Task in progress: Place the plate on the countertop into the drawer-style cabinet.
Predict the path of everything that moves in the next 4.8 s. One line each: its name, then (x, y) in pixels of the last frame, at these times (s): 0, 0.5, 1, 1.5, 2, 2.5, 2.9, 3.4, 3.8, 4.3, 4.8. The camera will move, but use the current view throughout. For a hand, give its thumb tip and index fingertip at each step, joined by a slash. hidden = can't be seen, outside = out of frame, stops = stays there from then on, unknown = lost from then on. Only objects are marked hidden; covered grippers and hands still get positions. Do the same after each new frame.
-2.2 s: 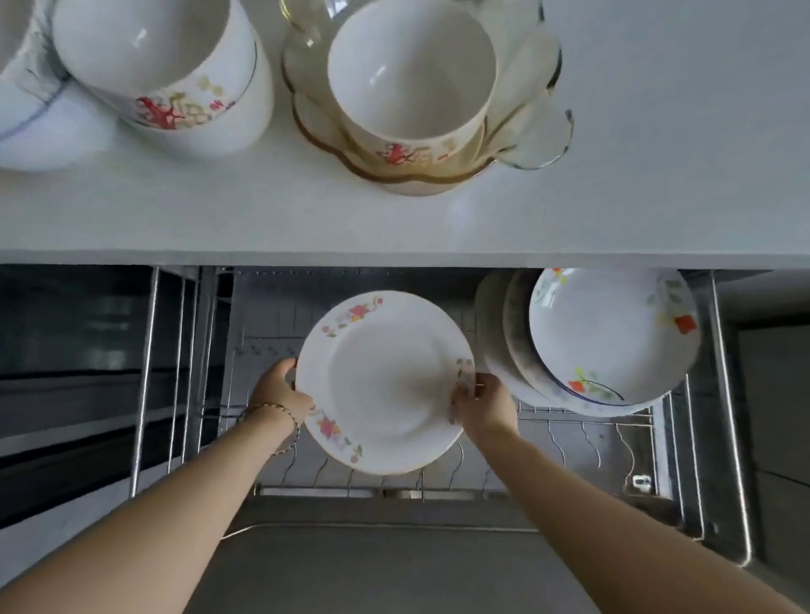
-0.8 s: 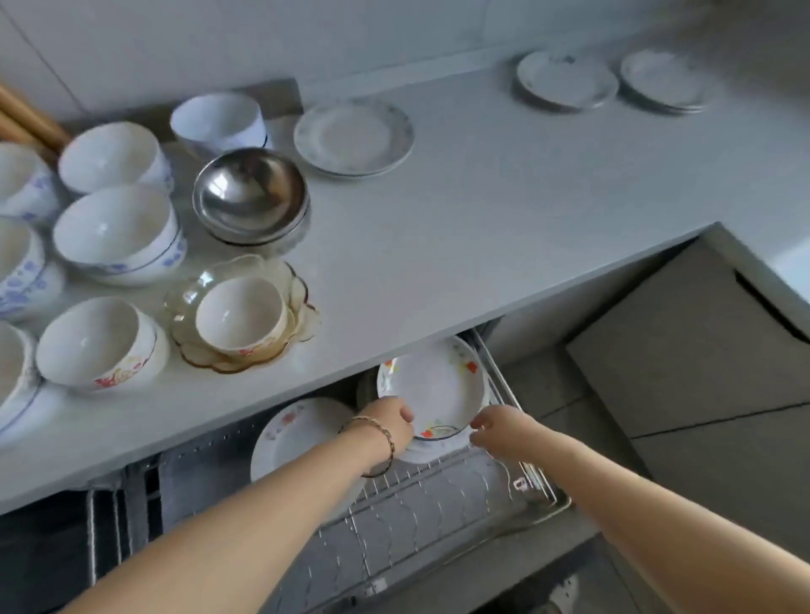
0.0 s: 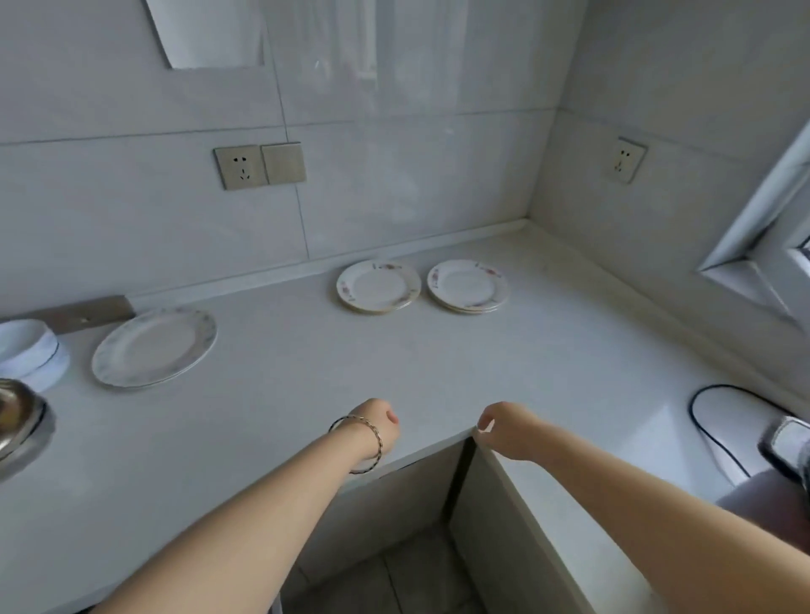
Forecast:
stack of pink floral plates: (468, 285) (468, 285) (468, 289) (479, 297) (456, 346) (287, 523) outside outside outside outside outside
left hand: (388, 423)/(396, 425) (421, 298)/(422, 296) (440, 274)/(434, 274) (442, 291)/(436, 287) (408, 360)/(403, 352) (207, 584)/(203, 573) outside outside outside outside outside
right hand: (482, 430)/(479, 427) (492, 316)/(489, 317) (495, 301)/(504, 309) (513, 303)/(520, 303) (500, 334)/(495, 331) (341, 467)/(340, 447) outside outside outside outside outside

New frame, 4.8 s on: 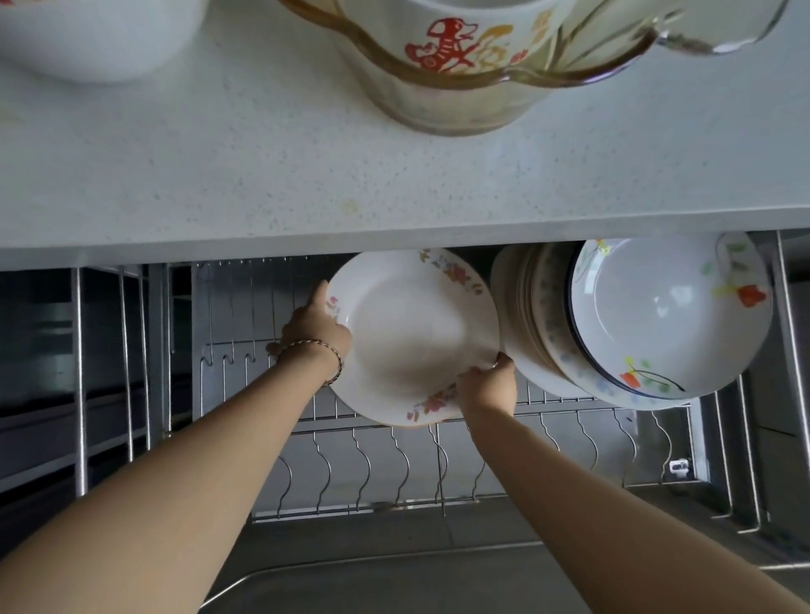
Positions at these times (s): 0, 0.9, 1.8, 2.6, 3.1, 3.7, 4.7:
left hand: (328, 323)/(326, 280) (373, 387)/(378, 373) unknown
right hand: (476, 375)/(486, 350) (530, 438)/(534, 457) unknown

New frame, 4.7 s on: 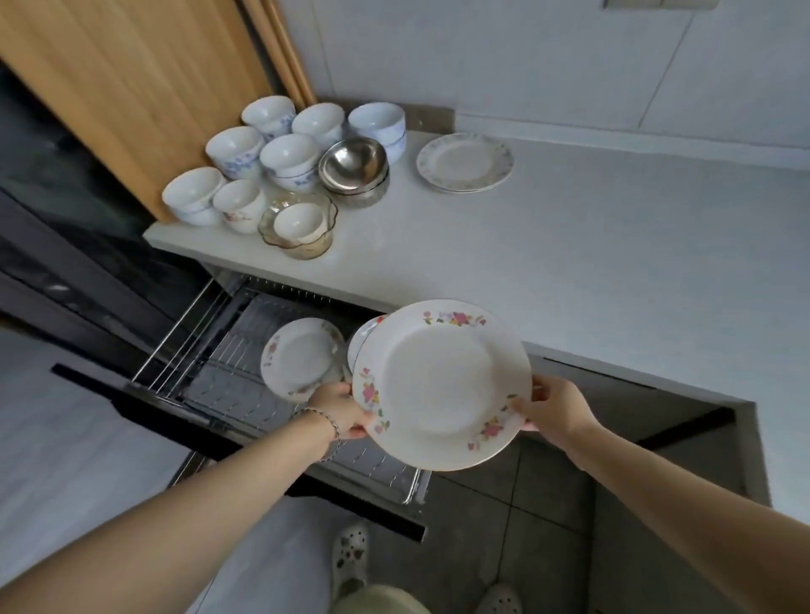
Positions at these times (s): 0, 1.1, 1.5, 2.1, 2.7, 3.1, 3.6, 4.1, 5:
pink floral plate: (442, 384) (298, 362) (303, 355) (297, 343) stops
blue floral plates: (464, 162) (464, 162) (464, 162) (464, 162) (464, 162) (464, 162) (464, 162) (464, 171) (541, 232)
left hand: (374, 421)/(380, 401) (258, 372)/(262, 368) (268, 361)/(267, 354) (276, 359)/(287, 359) (493, 301)/(502, 305) (509, 245)/(517, 245) (456, 172)/(449, 173) (436, 188)/(427, 182) (498, 265)/(478, 248)
right hand: (513, 403)/(508, 387) (327, 387)/(332, 381) (322, 386)/(342, 376) (322, 387)/(324, 387) (591, 341)/(580, 336) (655, 247)/(638, 250) (551, 168)/(545, 173) (495, 176)/(503, 179) (597, 242)/(600, 238)

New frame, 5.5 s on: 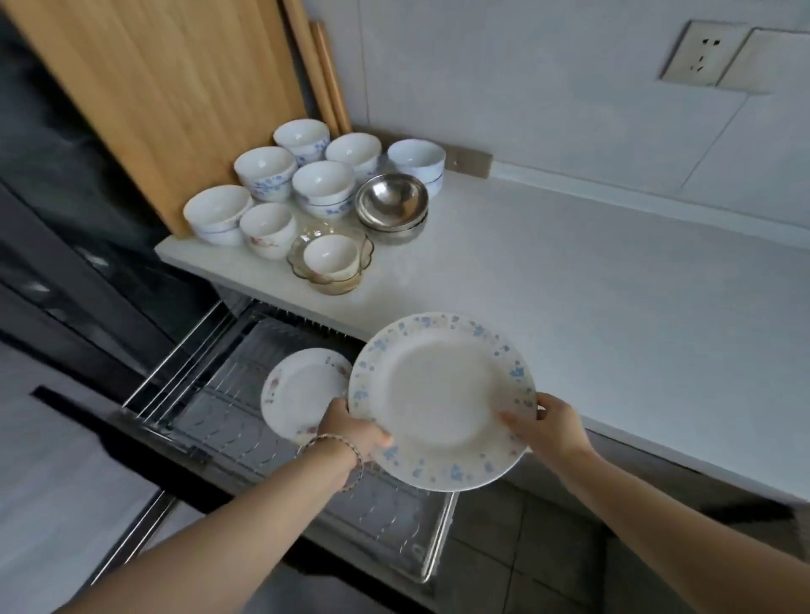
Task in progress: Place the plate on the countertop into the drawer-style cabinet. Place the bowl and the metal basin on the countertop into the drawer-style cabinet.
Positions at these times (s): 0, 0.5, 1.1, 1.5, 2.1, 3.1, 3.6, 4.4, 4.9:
blue floral plates: (442, 401) (285, 408) (285, 392) (307, 386) (306, 386) (275, 354) stops
scalloped glass bowl with small white bowl: (330, 257) (330, 257) (330, 257) (330, 257) (330, 257) (306, 306) (212, 354) (258, 344) (270, 350)
left hand: (391, 439)/(371, 410) (233, 433)/(229, 411) (244, 404)/(240, 390) (270, 390)/(269, 376) (272, 398)/(271, 373) (218, 323)/(236, 314) (173, 374)/(188, 345) (231, 355)/(233, 339) (234, 361)/(241, 345)
right hand: (499, 414)/(505, 405) (330, 432)/(345, 431) (311, 420)/(324, 421) (322, 421)/(330, 425) (323, 421)/(339, 428) (290, 335)/(304, 314) (201, 375)/(227, 358) (280, 364)/(287, 359) (290, 375)/(291, 366)

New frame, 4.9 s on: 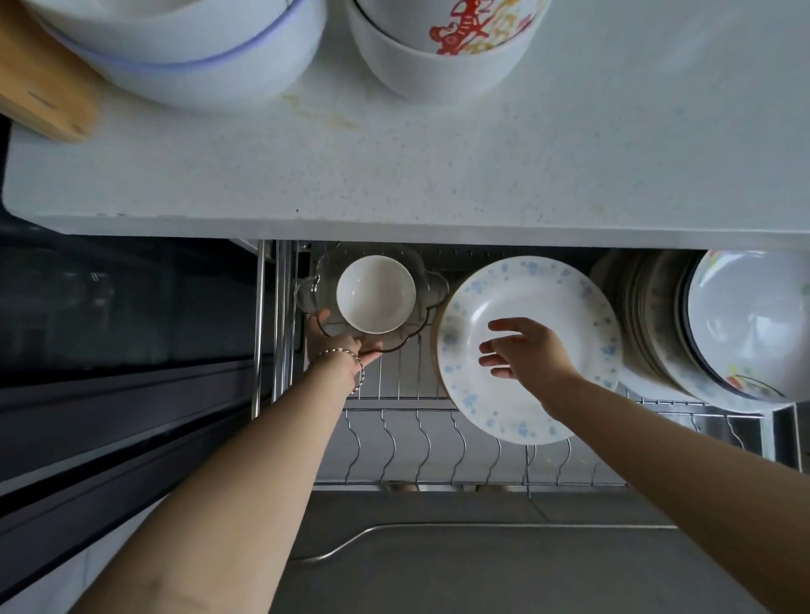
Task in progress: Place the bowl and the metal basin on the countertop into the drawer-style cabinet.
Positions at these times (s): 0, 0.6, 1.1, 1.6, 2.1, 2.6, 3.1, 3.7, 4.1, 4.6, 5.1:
stacked small red-patterned bowls: (445, 38) (445, 38) (442, 7) (624, 400) (595, 484) (559, 474) (580, 481) (589, 482) stops
stacked large blue-rimmed bowls: (177, 38) (177, 38) (177, 38) (177, 38) (177, 38) (177, 38) (177, 38) (177, 38) (302, 64) (800, 526) (807, 499)
left hand: (342, 348)/(325, 311) (353, 226)/(386, 214) outside/(408, 27) (606, 478)/(644, 384) (550, 499)/(532, 469) (491, 491)/(495, 481) (488, 486)/(489, 464) outside/(49, 14) (168, 49)/(140, 11) (703, 517)/(740, 428) (709, 487)/(695, 456)
right hand: (502, 347)/(485, 327) (514, 310)/(504, 302) (496, 6)/outside (716, 476)/(699, 383) (661, 504)/(621, 446) (606, 482)/(584, 437) (606, 476)/(613, 439) outside (384, 118)/(389, 60) outside outside/(805, 433)

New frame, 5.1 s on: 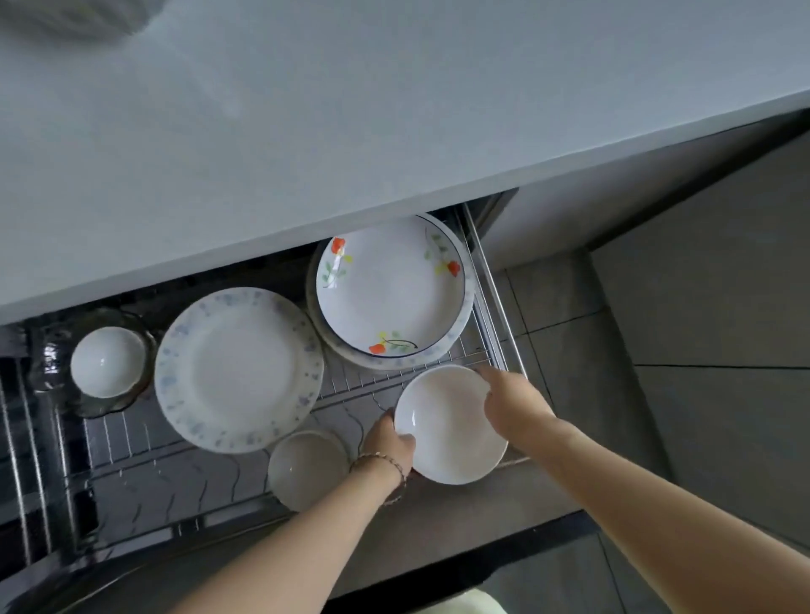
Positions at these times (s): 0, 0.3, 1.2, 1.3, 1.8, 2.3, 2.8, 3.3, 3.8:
stacked large blue-rimmed bowls: (452, 424) (455, 410) (435, 412) (435, 412) (435, 412) (435, 412) (435, 412) (435, 412) hidden
stacked blue-flowered bowls: outside outside outside outside outside outside (66, 313) (470, 449) (480, 416)
left hand: (402, 437)/(409, 413) (408, 419)/(414, 393) (371, 408)/(375, 401) (310, 391)/(323, 379) outside outside outside (408, 456)/(412, 407) (424, 427)/(423, 381)
right hand: (497, 391)/(467, 367) (496, 386)/(486, 373) (443, 382)/(431, 368) (398, 374)/(384, 367) outside outside (180, 342)/(119, 311) (487, 380)/(457, 360) (504, 364)/(478, 353)

